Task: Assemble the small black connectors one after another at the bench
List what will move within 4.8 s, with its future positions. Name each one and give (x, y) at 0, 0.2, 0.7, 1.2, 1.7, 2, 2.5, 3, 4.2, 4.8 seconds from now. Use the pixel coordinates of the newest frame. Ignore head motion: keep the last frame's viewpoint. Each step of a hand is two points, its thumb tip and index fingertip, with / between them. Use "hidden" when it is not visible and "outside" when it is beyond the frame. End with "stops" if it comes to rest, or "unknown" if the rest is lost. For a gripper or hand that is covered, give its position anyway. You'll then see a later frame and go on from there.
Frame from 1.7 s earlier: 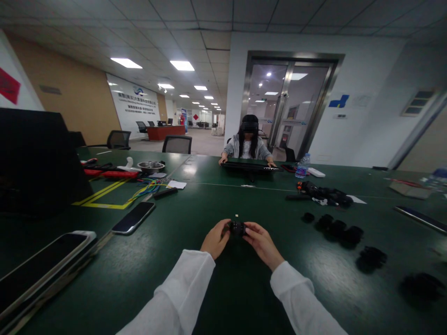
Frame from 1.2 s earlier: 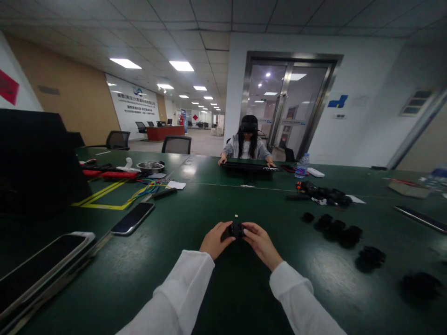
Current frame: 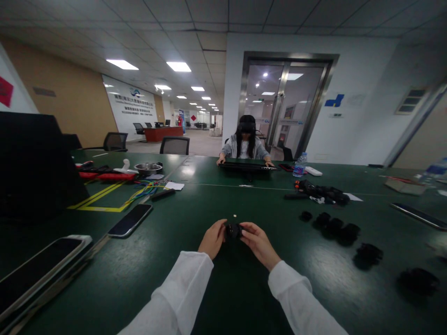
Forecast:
left hand: (223, 230)/(229, 224) (224, 239)/(233, 220) (230, 238)/(231, 219) (229, 232)/(230, 223) (229, 238)/(232, 219) (231, 237)/(231, 221) (233, 234)/(226, 236) (224, 229)/(224, 214) (229, 231)/(229, 224) (229, 232)/(229, 229)

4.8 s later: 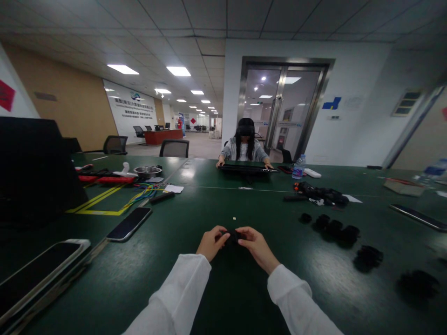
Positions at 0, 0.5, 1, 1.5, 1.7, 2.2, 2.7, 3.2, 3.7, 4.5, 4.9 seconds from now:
right hand: (239, 241)/(239, 231) (243, 231)/(243, 228) (243, 231)/(242, 229) (243, 232)/(243, 228) (243, 233)/(243, 228) (241, 237)/(241, 229) (244, 231)/(243, 227) (243, 234)/(242, 227) (241, 240)/(239, 230) (245, 229)/(242, 228) (243, 232)/(241, 230)

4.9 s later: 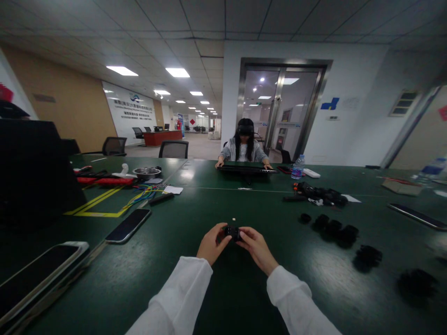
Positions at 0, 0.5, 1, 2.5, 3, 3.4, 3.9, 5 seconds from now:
left hand: (229, 237)/(227, 226) (228, 236)/(228, 232) (227, 238)/(230, 224) (226, 233)/(225, 233) (231, 241)/(229, 230) (230, 236)/(225, 241) (230, 238)/(226, 232) (229, 234)/(226, 242)

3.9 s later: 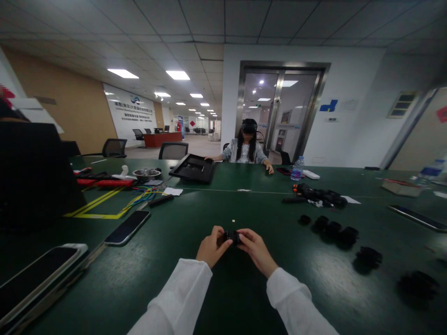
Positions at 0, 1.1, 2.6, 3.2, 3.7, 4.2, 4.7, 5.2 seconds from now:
left hand: (229, 240)/(226, 234) (228, 236)/(225, 244) (227, 239)/(225, 232) (231, 240)/(226, 239) (228, 241)/(228, 232) (226, 240)/(229, 227) stops

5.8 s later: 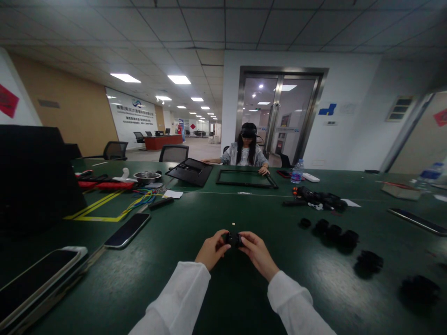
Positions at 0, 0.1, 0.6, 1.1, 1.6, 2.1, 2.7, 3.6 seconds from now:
black connector body: (235, 240) (235, 240) (233, 245) (236, 239) (235, 241) (236, 238) (323, 236) (317, 230)
black connector cap nut: (226, 238) (226, 238) (226, 245) (228, 239) (226, 240) (222, 238) (199, 224) (199, 224)
left hand: (228, 246)/(229, 234) (229, 246)/(228, 236) (227, 238)/(224, 250) (229, 250)/(230, 229) (232, 246)/(228, 242) (223, 233)/(223, 241) (194, 222)/(205, 229) (194, 222)/(204, 228)
right hand: (243, 238)/(241, 235) (242, 239)/(240, 236) (240, 245)/(238, 239) (244, 235)/(240, 236) (242, 238)/(239, 236) (244, 239)/(244, 231) (315, 230)/(318, 228) (305, 227)/(305, 219)

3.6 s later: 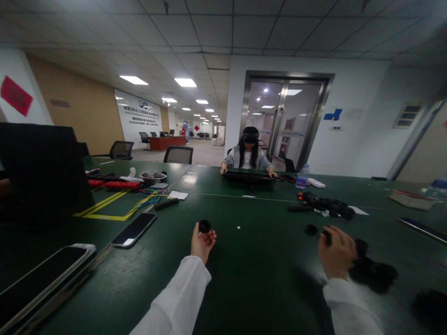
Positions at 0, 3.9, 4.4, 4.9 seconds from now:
black connector body: (327, 237) (349, 258) stops
black connector with cap: (433, 308) hidden hidden (360, 249)
left hand: (200, 224)/(210, 231) (237, 245)/(238, 251) (235, 245)/(238, 251) (239, 248)/(239, 250)

